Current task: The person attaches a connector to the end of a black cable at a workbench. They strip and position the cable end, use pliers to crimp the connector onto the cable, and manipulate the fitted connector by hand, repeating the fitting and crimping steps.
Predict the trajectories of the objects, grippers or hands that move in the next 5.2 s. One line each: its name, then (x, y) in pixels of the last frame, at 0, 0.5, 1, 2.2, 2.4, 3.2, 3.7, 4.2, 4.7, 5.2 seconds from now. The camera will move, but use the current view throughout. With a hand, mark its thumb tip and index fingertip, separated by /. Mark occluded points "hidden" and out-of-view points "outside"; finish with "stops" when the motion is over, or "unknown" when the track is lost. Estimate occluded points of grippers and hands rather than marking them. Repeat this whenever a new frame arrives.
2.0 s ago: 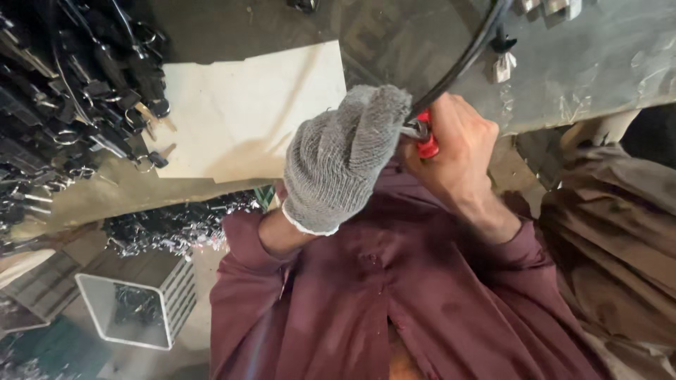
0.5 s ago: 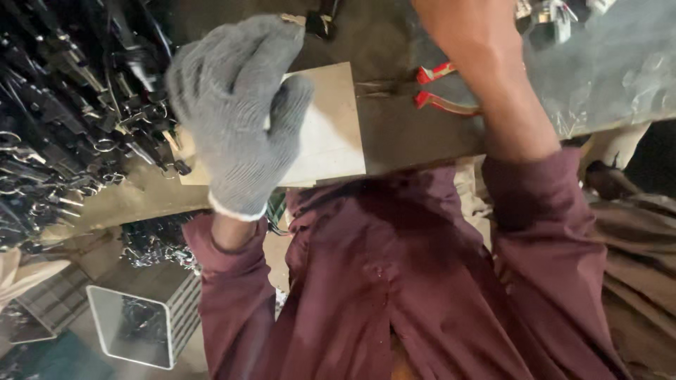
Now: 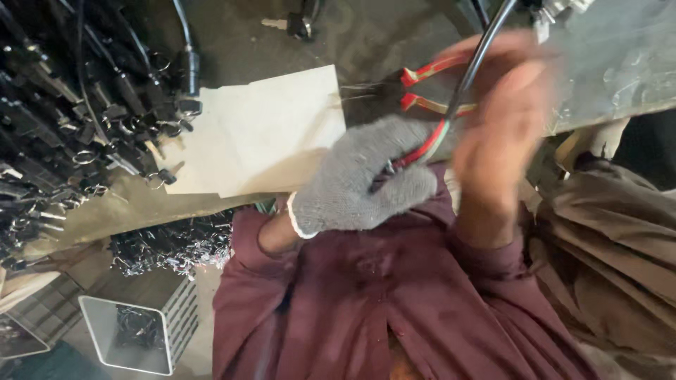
black cable with key switch: (456, 100) (405, 180) (278, 174) (406, 148) (571, 187) (551, 115) (285, 140) (516, 197) (414, 98) (317, 108)
left hand: (415, 180)/(421, 146) (360, 137)/(375, 117) (261, 182)/(284, 178) (314, 184)/(325, 183) (311, 222)/(313, 208) (294, 209)/(293, 188) (340, 185)/(331, 150) (419, 231)/(411, 191) (372, 135)/(408, 154) (371, 129)/(364, 109)
right hand: (438, 109)/(429, 87) (378, 220)/(369, 193) (364, 215)/(389, 195) (412, 184)/(414, 153) (673, 228)/(629, 180) (555, 139)/(510, 129) (340, 183)/(365, 153) outside/(563, 241) (596, 25)/(535, 33) (411, 145)/(405, 111)

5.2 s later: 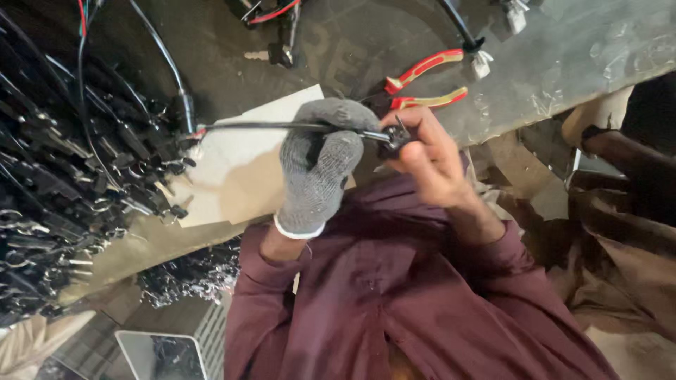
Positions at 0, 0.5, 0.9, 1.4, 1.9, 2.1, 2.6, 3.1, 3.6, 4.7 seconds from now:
red and yellow long-nose pliers: (402, 92) (402, 92) (402, 92) (402, 92) (402, 92) (402, 92) (400, 96) (392, 142) (395, 140) (411, 157)
black cable with key switch: (306, 127) (279, 142) (278, 139) (283, 91) (327, 98) (348, 70) (385, 86) (430, 125) (401, 117) (426, 105)
left hand: (358, 139)/(349, 121) (376, 153)/(356, 128) (385, 161)/(367, 123) (378, 154)/(381, 121) (372, 173)/(371, 163) (373, 153)/(372, 117) (347, 144)/(361, 120) (354, 164)/(357, 129) (380, 185)/(351, 129) (367, 163)/(361, 134)
right hand: (402, 149)/(392, 117) (391, 156)/(392, 119) (389, 155)/(383, 127) (379, 142)/(365, 137) (374, 180)/(352, 165) (392, 141)/(384, 115) (387, 123)/(418, 77) (364, 139)/(387, 123) (387, 150)/(380, 117) (402, 158)/(415, 140)

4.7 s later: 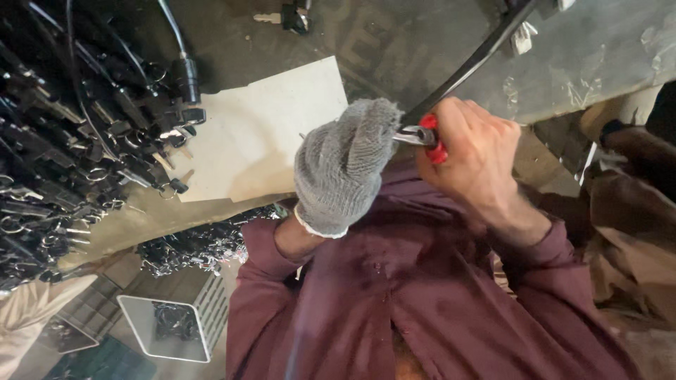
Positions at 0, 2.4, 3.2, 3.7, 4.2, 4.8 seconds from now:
red and yellow long-nose pliers: (430, 137) (432, 54) stops
black cable with key switch: (171, 21) hidden (403, 106) (422, 74) (328, 164) (516, 243)
left hand: (381, 142)/(380, 109) (156, 108)/(118, 76) (371, 173)/(377, 147) (381, 170)/(378, 127) (303, 172)/(310, 133) (460, 244)/(463, 221)

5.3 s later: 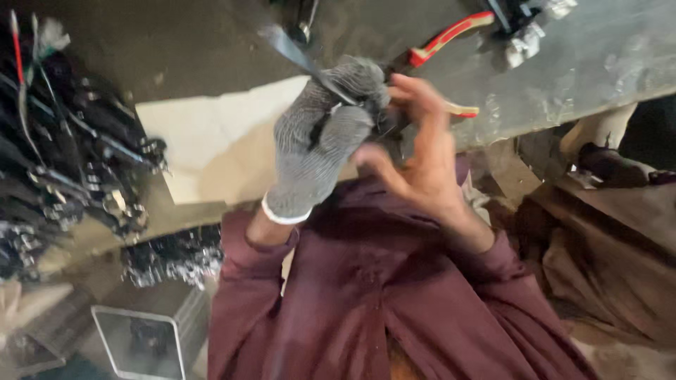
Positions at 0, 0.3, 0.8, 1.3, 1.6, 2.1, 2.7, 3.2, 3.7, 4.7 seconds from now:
red and yellow long-nose pliers: (423, 70) (423, 70) (423, 70) (423, 70) (423, 70) (423, 70) (433, 85) (416, 132) (408, 132) (411, 145)
black cable with key switch: (317, 72) (297, 132) (297, 82) (344, 80) (276, 92) (382, 56) (421, 77) (447, 110) (410, 80) (437, 90)
left hand: (362, 123)/(360, 92) (388, 140)/(374, 110) (392, 151)/(383, 113) (394, 160)/(387, 111) (382, 178)/(393, 142) (389, 139)/(390, 101) (371, 136)/(380, 117) (373, 171)/(373, 118) (383, 158)/(361, 100) (389, 170)/(374, 110)
right hand: (388, 131)/(420, 80) (414, 143)/(405, 105) (399, 147)/(396, 112) (395, 149)/(379, 143) (380, 166)/(349, 144) (398, 132)/(400, 108) (407, 111)/(443, 67) (376, 122)/(414, 110) (394, 133)/(413, 110) (385, 131)/(406, 120)

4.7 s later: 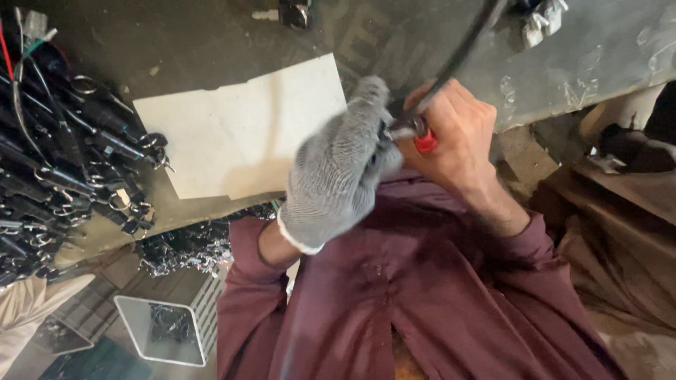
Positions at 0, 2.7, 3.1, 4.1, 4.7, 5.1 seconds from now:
red and yellow long-nose pliers: (420, 131) (430, 55) stops
black cable with key switch: hidden (383, 60) (314, 223) (511, 219) (332, 42) (265, 114)
left hand: (396, 159)/(380, 96) (357, 162)/(358, 118) (317, 126)/(322, 108) (478, 241)/(460, 177) (335, 90)/(346, 65) (375, 126)/(351, 107)
right hand: (392, 116)/(415, 105) outside (312, 228)/(287, 200) outside/(666, 294) (370, 122)/(367, 57) (380, 115)/(408, 79)

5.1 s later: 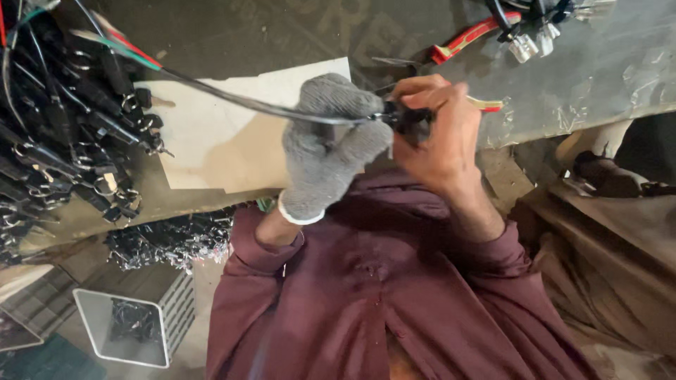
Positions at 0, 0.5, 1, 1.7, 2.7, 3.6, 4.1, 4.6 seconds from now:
red and yellow long-nose pliers: (446, 65) (446, 65) (446, 65) (446, 65) (446, 65) (421, 133) (417, 132) (415, 144)
black cable with key switch: (275, 110) (269, 164) (274, 116) (375, 64) (377, 55) (466, 105) (426, 82) (433, 82)
left hand: (385, 132)/(364, 111) (383, 147)/(369, 129) (398, 151)/(370, 94) (396, 138)/(354, 75) (394, 128)/(398, 86) (383, 165)/(383, 107) (391, 165)/(368, 100) (363, 147)/(366, 114)
right hand: (386, 122)/(419, 90) (398, 134)/(398, 90) (391, 142)/(395, 104) (406, 132)/(392, 123) (399, 159)/(418, 83) (388, 127)/(415, 110) (402, 127)/(411, 105) (410, 138)/(420, 128)

